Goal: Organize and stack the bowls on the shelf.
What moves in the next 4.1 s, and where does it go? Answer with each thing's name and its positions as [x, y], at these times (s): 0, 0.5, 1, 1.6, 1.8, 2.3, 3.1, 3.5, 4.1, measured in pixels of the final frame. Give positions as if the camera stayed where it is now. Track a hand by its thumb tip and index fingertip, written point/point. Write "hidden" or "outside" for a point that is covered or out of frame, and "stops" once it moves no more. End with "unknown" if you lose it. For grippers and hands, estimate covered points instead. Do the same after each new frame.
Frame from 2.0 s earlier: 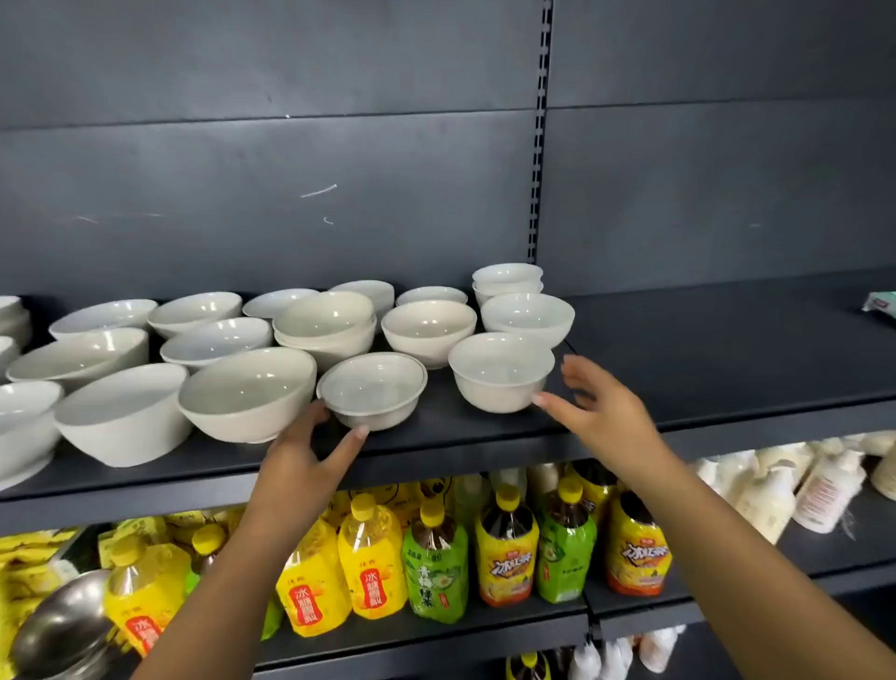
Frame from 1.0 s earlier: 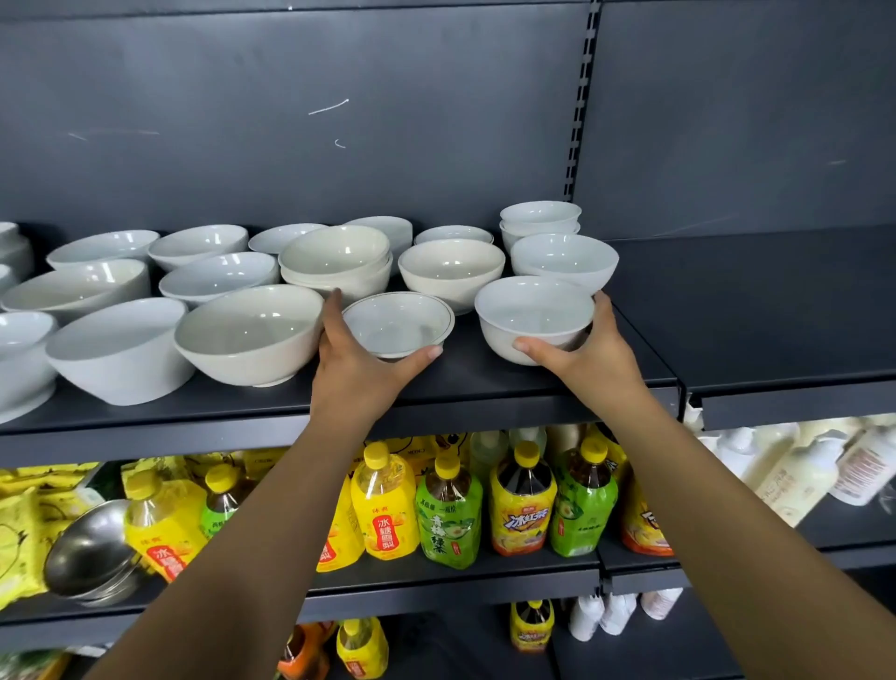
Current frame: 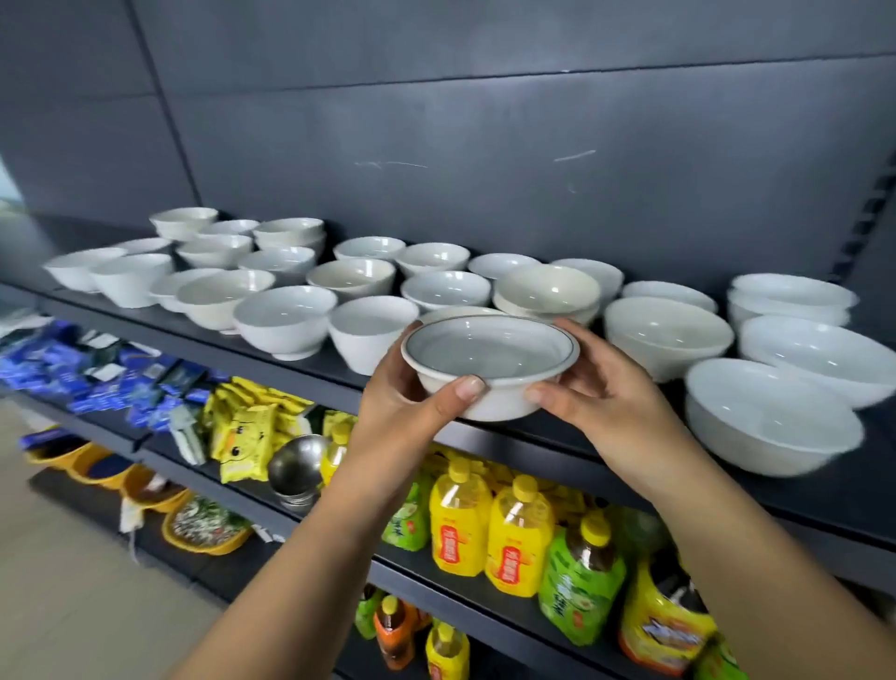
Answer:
shallow white bowl with dark rim line: [490, 365] [192, 326] [29, 253] [151, 256] [160, 266] [175, 274] stops
cream round bowl: [224, 299] [224, 299] [224, 299] [224, 299] [224, 299] [224, 299] [224, 299] [224, 299] [197, 299]
left hand: [501, 378]/[467, 334] [137, 345]/[190, 305] [20, 276]/[38, 244] [124, 264]/[147, 258] [139, 275]/[164, 263] [134, 283]/[172, 276] [124, 305]/[172, 293] [201, 319]/[216, 285] [192, 307]/[180, 297]
right hand: [518, 397]/[525, 324] [191, 365]/[220, 309] [37, 276]/[36, 250] [157, 277]/[179, 269] [146, 287]/[198, 283] [166, 293]/[226, 287] [162, 274]/[234, 255] [229, 332]/[282, 309] [256, 319]/[318, 324]

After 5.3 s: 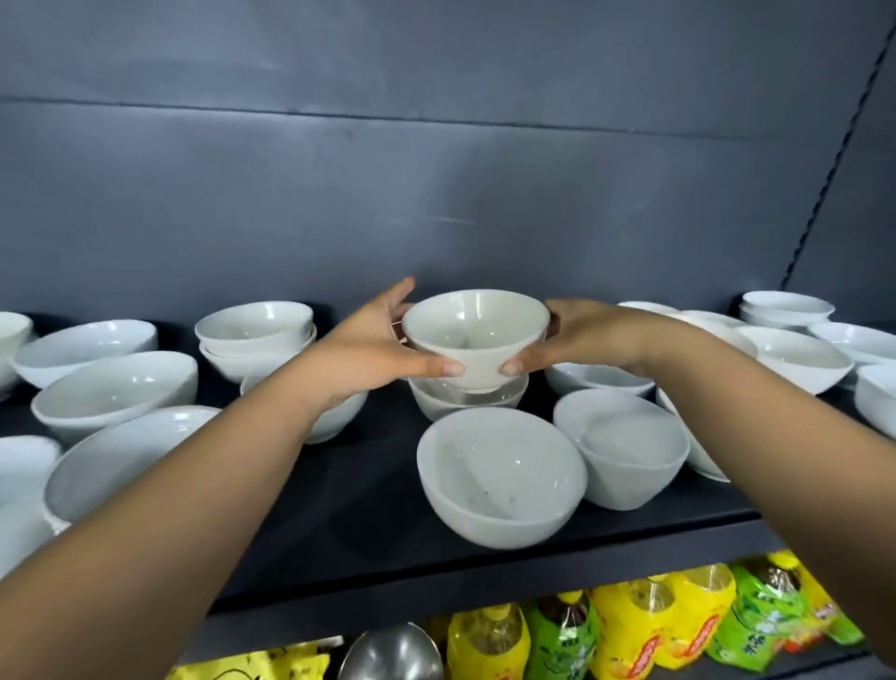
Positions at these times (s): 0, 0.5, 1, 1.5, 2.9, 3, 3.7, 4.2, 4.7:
cream round bowl: [476, 336] [467, 358] [469, 367] stops
white footed round bowl: [501, 474] [501, 474] [501, 474] [501, 474] [264, 298] [271, 317] [304, 369] stops
left hand: [466, 380]/[415, 278] [470, 408]/[432, 303] [461, 405]/[421, 325] [434, 354]/[420, 329] [245, 332]/[233, 306] [246, 363]/[247, 329] [279, 404]/[285, 378] [276, 394]/[248, 327] [67, 335]/[89, 328]
right hand: [495, 383]/[480, 340] [486, 398]/[483, 362] [492, 410]/[495, 368] [531, 400]/[560, 370] [297, 333]/[306, 295] [297, 354]/[308, 315] [318, 397]/[341, 358] [319, 398]/[341, 364] [222, 377]/[244, 341]

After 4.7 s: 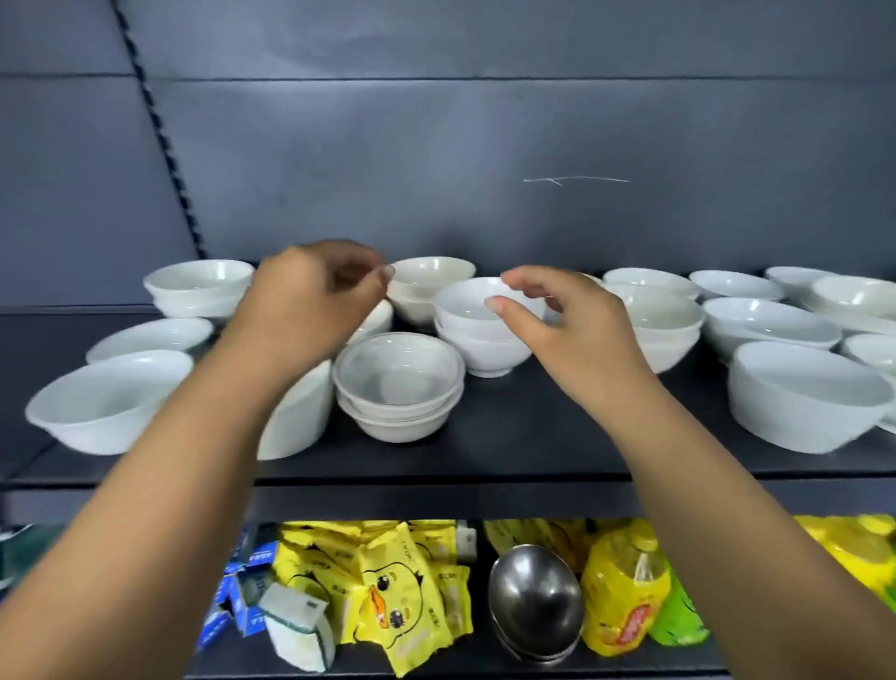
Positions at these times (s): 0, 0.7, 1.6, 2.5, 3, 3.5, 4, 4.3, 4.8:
straight-sided white bowl: [297, 414] [297, 414] [279, 395] [203, 516] outside outside [855, 330] [849, 351] [790, 366]
straight-sided white bowl: [808, 395] [808, 395] [808, 395] [808, 395] [808, 395] [808, 395] [808, 395] [808, 395] [756, 445]
left hand: [383, 254]/[385, 253] [88, 634]/[85, 650] [151, 509]/[182, 468] [90, 567]/[233, 424] outside/[730, 553] outside [883, 360]/[805, 285] outside/[783, 319] [858, 399]/[710, 341]
right hand: [487, 294]/[492, 268] [339, 506]/[353, 503] [216, 413]/[324, 376] [124, 575]/[265, 475] outside/[851, 634] outside [866, 379]/[851, 303] [888, 403]/[824, 324] [806, 415]/[768, 339]

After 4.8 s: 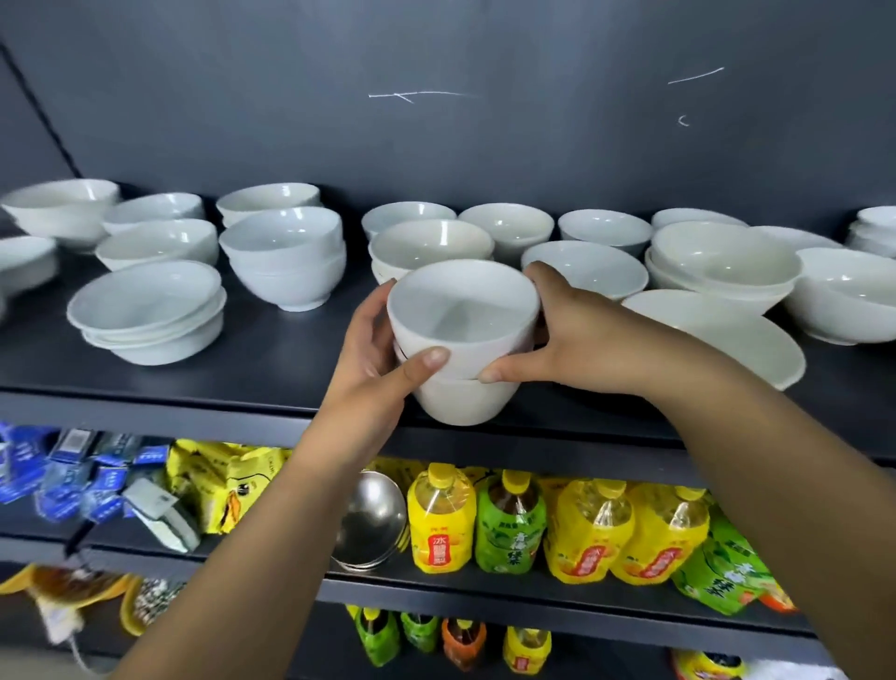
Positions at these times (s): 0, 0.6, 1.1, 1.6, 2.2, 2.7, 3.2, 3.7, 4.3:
straight-sided white bowl: [463, 317] [307, 285] [319, 274] [331, 272] [342, 273] stops
straight-sided white bowl: [463, 397] [320, 359] [332, 345] [346, 340] [348, 332] stops
cream round bowl: [728, 339] [728, 339] [728, 339] [728, 339] [728, 339] [689, 350] [706, 316] [537, 155] [451, 227]
left hand: [456, 355]/[419, 285] [282, 304]/[280, 252] [309, 295]/[280, 243] [326, 278]/[288, 247] [642, 398]/[607, 409] [653, 399]/[619, 362] [688, 351]/[652, 291] [517, 192]/[516, 146] [433, 247]/[418, 239]
right hand: [474, 370]/[502, 287] [319, 332]/[360, 268] [342, 316]/[372, 283] [376, 301]/[396, 292] [759, 322]/[769, 309] [711, 382]/[727, 335] [741, 357]/[769, 301] [548, 182]/[573, 135] [446, 238]/[454, 219]

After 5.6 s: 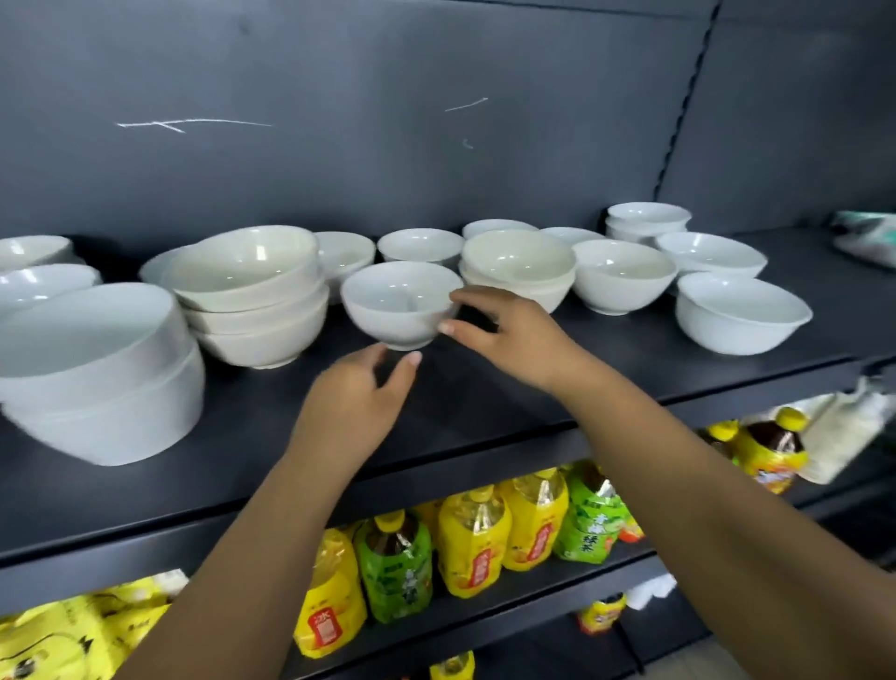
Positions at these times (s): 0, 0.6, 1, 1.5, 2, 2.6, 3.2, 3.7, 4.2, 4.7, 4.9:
white bowl with flared lip: [741, 313] [741, 313] [736, 312] [731, 332] [510, 414] hidden hidden outside outside outside outside
left hand: [413, 343]/[404, 346] [585, 381]/[569, 348] [666, 353]/[639, 334] [756, 294]/[686, 302] [527, 383]/[480, 369] unknown
right hand: [439, 323]/[443, 291] [726, 325]/[803, 298] [730, 329]/[768, 286] [798, 307]/[722, 310] [560, 353]/[488, 356] unknown

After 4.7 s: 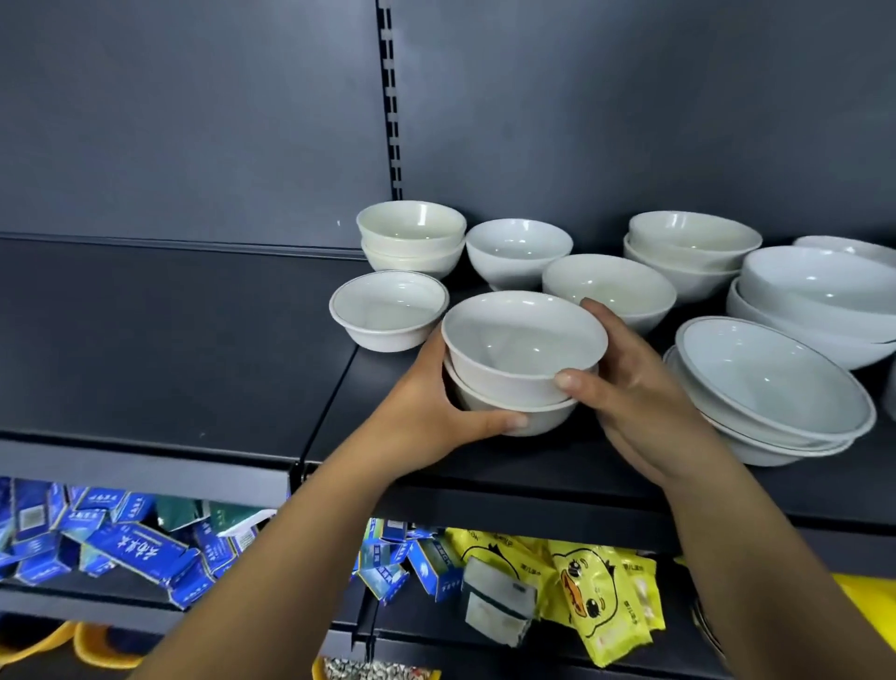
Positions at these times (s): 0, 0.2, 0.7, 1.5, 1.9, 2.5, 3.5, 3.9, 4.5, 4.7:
shallow white bowl with dark rim line: [774, 380] [774, 380] [774, 380] [774, 380] [774, 380] [774, 380] [774, 380] [647, 421] [556, 397] [555, 396]
white bowl with flared lip: [524, 346] [534, 338] [529, 328] [478, 287] [463, 275] stops
white bowl with flared lip: [515, 407] [526, 398] [520, 384] [469, 335] [457, 319] [437, 317] stops
shallow white bowl with dark rim line: [389, 310] [389, 310] [390, 310] [362, 358] [369, 359] [500, 371] [775, 361] [661, 355] [563, 333] [563, 333]
shallow white bowl with dark rim line: [756, 442] [756, 442] [756, 442] [756, 442] [756, 442] [756, 442] [756, 442] [634, 444] [552, 420] [554, 419]
left hand: [515, 419]/[481, 317] [530, 414]/[493, 316] [385, 334]/[366, 319] [354, 399]/[336, 370] [375, 397]/[339, 323] [485, 452]/[474, 335] [790, 408]/[765, 320] [705, 405]/[639, 302] [586, 357]/[502, 282] [586, 358]/[508, 287]
right hand: [536, 403]/[548, 322] [544, 386]/[561, 306] [519, 362]/[565, 341] [457, 310]/[504, 310] [448, 293]/[506, 257] [507, 435]/[524, 334] [802, 414]/[804, 338] [678, 409]/[705, 328] [574, 373]/[640, 289] [575, 370]/[638, 291]

